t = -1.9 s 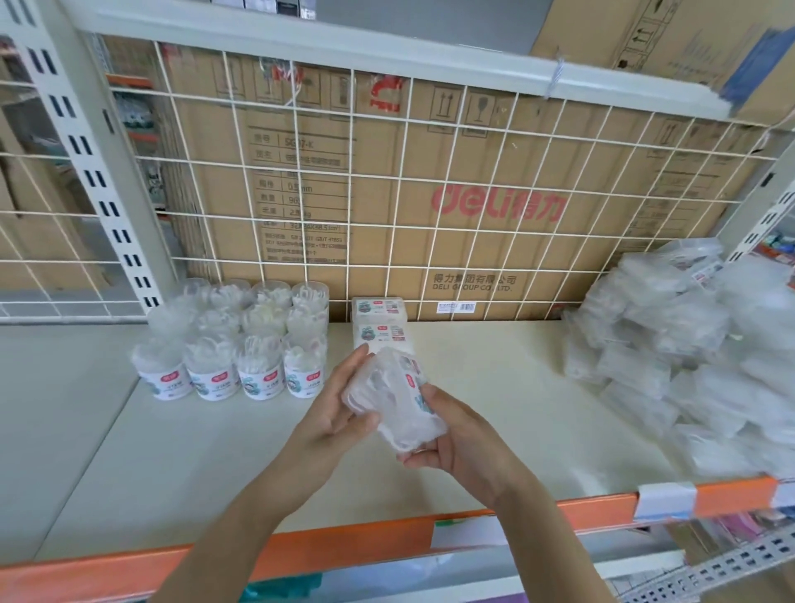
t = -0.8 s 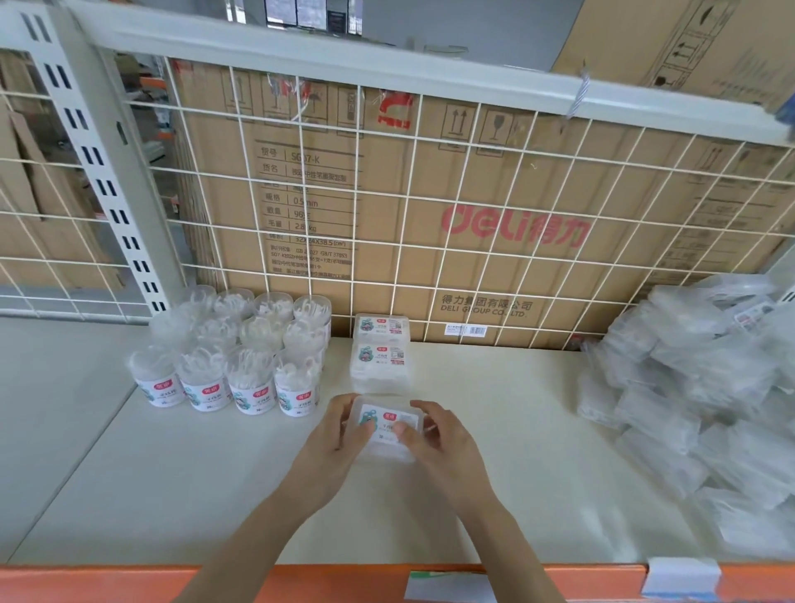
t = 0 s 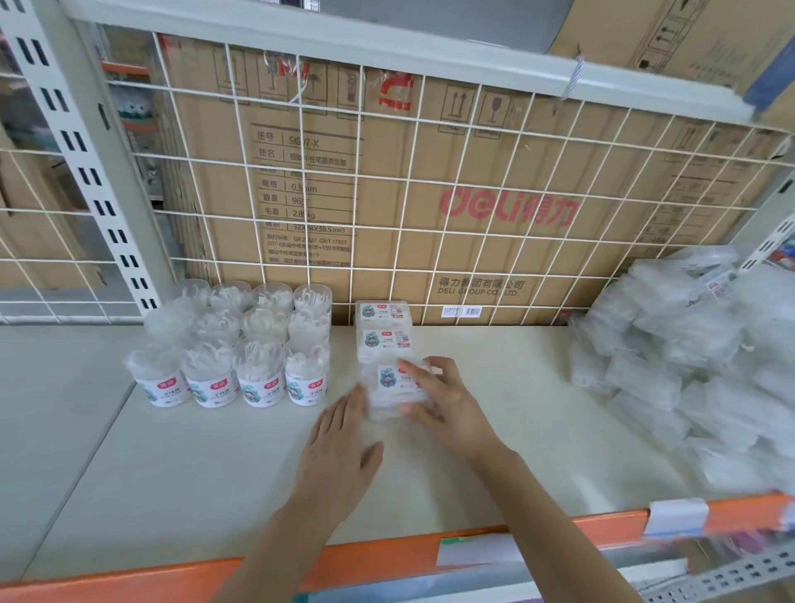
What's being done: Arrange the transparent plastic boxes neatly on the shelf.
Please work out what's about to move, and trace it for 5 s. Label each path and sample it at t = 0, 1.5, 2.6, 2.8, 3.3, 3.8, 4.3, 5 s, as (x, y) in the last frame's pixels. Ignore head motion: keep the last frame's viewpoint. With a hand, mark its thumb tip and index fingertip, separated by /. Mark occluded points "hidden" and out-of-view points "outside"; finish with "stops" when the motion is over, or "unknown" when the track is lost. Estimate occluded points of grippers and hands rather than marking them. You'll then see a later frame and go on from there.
clear plastic box with label: hidden (755, 410) (771, 392) (758, 371) (574, 384) (451, 410) (402, 436) (416, 424)
clear plastic box with label: hidden (670, 381) (672, 362) (645, 356) (485, 373) (380, 412) (369, 462) (386, 433)
left hand: (379, 444)/(356, 393) (578, 402)/(588, 380) (680, 383)/(652, 346) (643, 341)/(622, 346) (475, 373)/(470, 358) (379, 400)/(386, 396) (381, 426)/(401, 413) (405, 454)/(405, 399)
right hand: (397, 401)/(401, 359) (770, 488)/(789, 458) (770, 412)/(745, 376) (744, 377)/(739, 354) (581, 369)/(572, 378) (461, 411)/(450, 386) (402, 421)/(395, 398) (426, 436)/(429, 400)

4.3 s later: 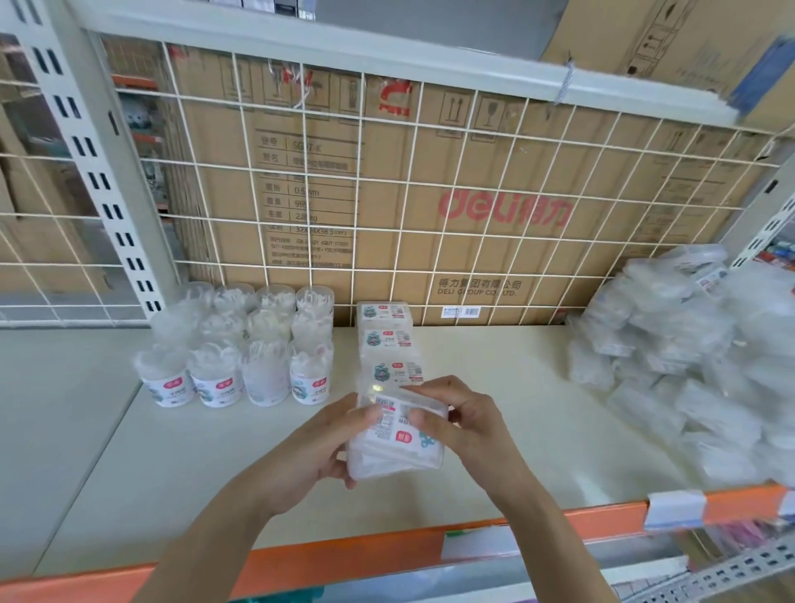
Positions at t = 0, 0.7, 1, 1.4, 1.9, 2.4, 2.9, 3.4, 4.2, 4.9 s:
clear plastic box with label: (407, 426) (420, 416) (406, 447) (409, 442) (397, 420) stops
clear plastic box with label: (376, 450) (392, 423) (407, 478) (410, 473) (392, 451) hidden hidden hidden hidden hidden
clear plastic box with label: hidden hidden hidden hidden hidden (716, 410) (716, 410) (716, 410) (703, 414) (632, 381)
clear plastic box with label: hidden hidden hidden hidden hidden (586, 363) (586, 363) (586, 363) (593, 360) (557, 354)
left hand: (388, 415)/(405, 406) (410, 443)/(408, 393) (395, 448)/(398, 419) (361, 466)/(362, 427) (357, 466)/(355, 408) (352, 447)/(352, 402) (459, 441)/(467, 405) (606, 413)/(595, 379) (592, 372)/(573, 334) (572, 334)/(545, 342)
right hand: (407, 412)/(399, 392) (430, 426)/(432, 394) (428, 450)/(429, 412) (420, 450)/(433, 401) (396, 454)/(406, 398) (446, 445)/(458, 399) (618, 506)/(630, 464) (747, 475)/(758, 446) (691, 438)/(704, 396) (662, 361)/(611, 366)

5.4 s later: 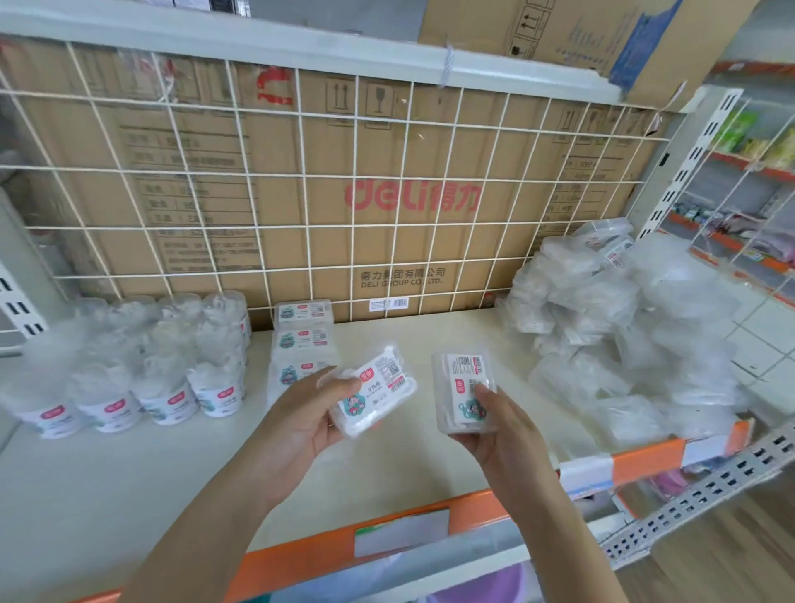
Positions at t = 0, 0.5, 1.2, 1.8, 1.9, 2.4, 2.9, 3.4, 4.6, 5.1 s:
clear plastic box with label: (465, 390) (372, 412) (344, 484) (314, 479) stops
clear plastic box with label: (373, 390) (312, 419) (339, 515) (317, 514) (320, 518) hidden hidden hidden hidden hidden
left hand: (366, 393)/(372, 374) (317, 409)/(331, 382) (300, 469)/(299, 442) (268, 491)/(272, 454) (259, 483)/(259, 446) (289, 387)/(284, 362) (299, 341)/(277, 319) (307, 344)/(298, 320) (295, 353)/(295, 330) (298, 381)/(300, 347)
right hand: (472, 391)/(457, 387) (353, 430)/(388, 376) (349, 488)/(354, 442) (325, 467)/(353, 426) (344, 448)/(359, 417) (335, 371)/(348, 342) (304, 340)/(305, 314) (301, 342)/(302, 312) (307, 354)/(311, 330) (303, 381)/(307, 346)

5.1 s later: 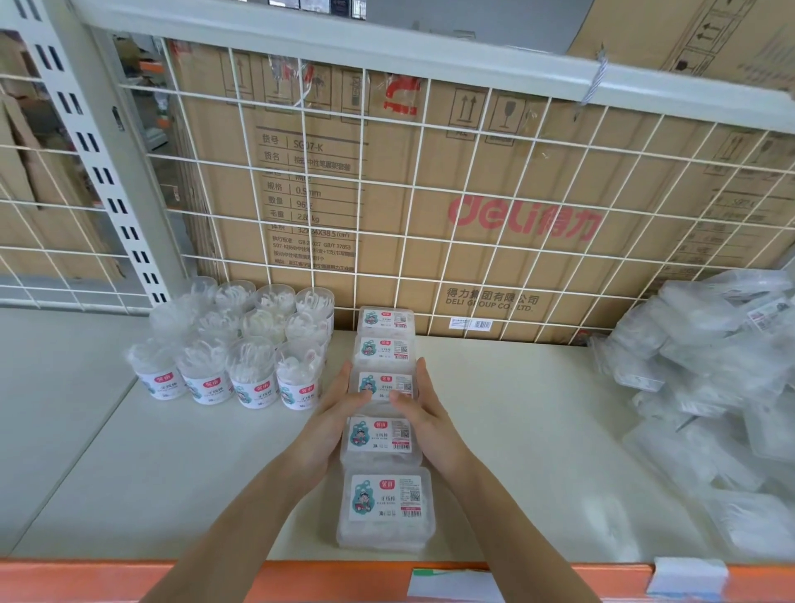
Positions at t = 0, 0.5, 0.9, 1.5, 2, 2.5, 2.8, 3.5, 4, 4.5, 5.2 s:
clear plastic box with label: hidden hidden hidden hidden hidden hidden hidden hidden (667, 458) (667, 458) (685, 468)
left hand: (379, 394)/(382, 358) (380, 394)/(361, 357) (361, 424)/(350, 387) (337, 432)/(337, 412) (363, 443)/(348, 401) (371, 555)/(354, 425) (361, 534)/(351, 427) (349, 524)/(349, 420) (392, 480)/(408, 439) (555, 477)/(556, 439) (704, 507)/(700, 454)
right hand: (383, 395)/(390, 358) (385, 397)/(400, 361) (393, 438)/(407, 392) (418, 450)/(438, 408) (399, 456)/(423, 413) (378, 562)/(399, 445) (383, 549)/(401, 440) (415, 518)/(441, 446) (623, 574)/(642, 529) outside (713, 555)/(717, 497)

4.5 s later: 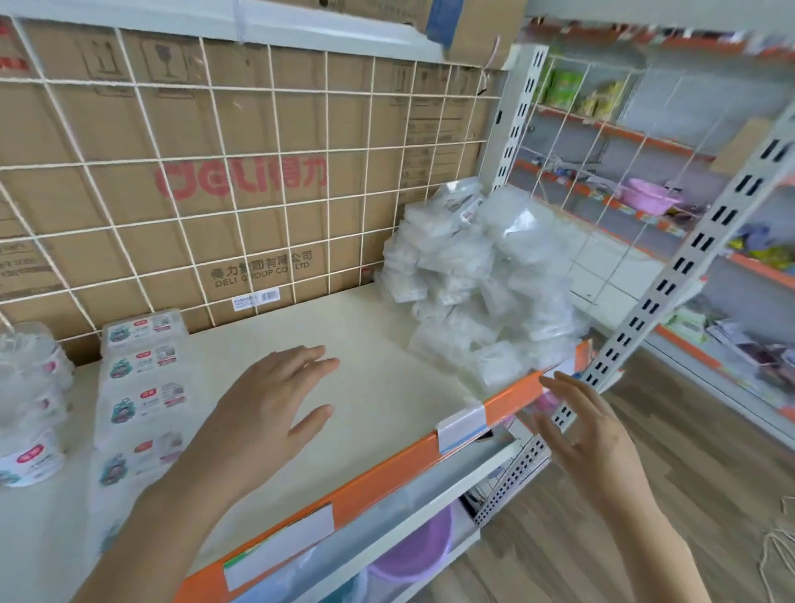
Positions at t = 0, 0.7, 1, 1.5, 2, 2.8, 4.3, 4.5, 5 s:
clear plastic box with label: (494, 364) (491, 367) (491, 351) (501, 321) (433, 301) (339, 283) (233, 316) (226, 315) (220, 313)
clear plastic box with label: (437, 344) (455, 346) (445, 355) (404, 338) (352, 321) (318, 306) (238, 339) (231, 337) (224, 335)
left hand: (329, 402)/(335, 369) (469, 367)/(462, 331) (460, 369)/(448, 336) (389, 321)/(405, 320) (347, 312)/(358, 312) (291, 284)/(303, 276) (192, 348)/(172, 302) stops
right hand: (533, 415)/(537, 381) (482, 397)/(478, 356) (486, 362)/(473, 336) (494, 288)/(482, 311) (427, 278)/(407, 290) (347, 273)/(335, 274) (233, 344)/(229, 301) (218, 342)/(226, 296) (211, 343)/(221, 295)

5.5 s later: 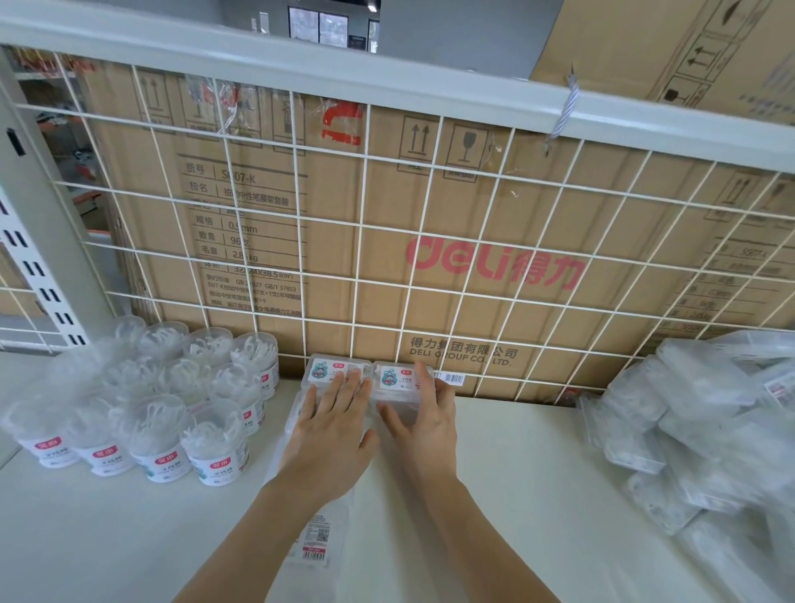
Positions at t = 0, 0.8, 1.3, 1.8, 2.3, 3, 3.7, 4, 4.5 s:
clear plastic box with label: hidden (750, 446) (750, 446) (740, 442) outside (594, 415) (456, 469) (454, 458) (407, 432)
clear plastic box with label: hidden (691, 372) (691, 372) (694, 379) (675, 336) (500, 411) (421, 471) (441, 479) (399, 454)
left hand: (370, 429)/(367, 362) (447, 405)/(445, 374) (711, 396)/(726, 351) (708, 406)/(733, 365) (687, 341)/(692, 326) (501, 420)/(506, 399) (444, 448)/(425, 436) (395, 434)/(373, 381) (364, 429)/(355, 375)
right hand: (378, 402)/(417, 358) (667, 495)/(667, 453) (733, 489)/(780, 436) (739, 496)/(756, 439) outside (617, 431)/(613, 394) (475, 504)/(479, 420) (465, 480)/(467, 426) (412, 445)/(437, 402)

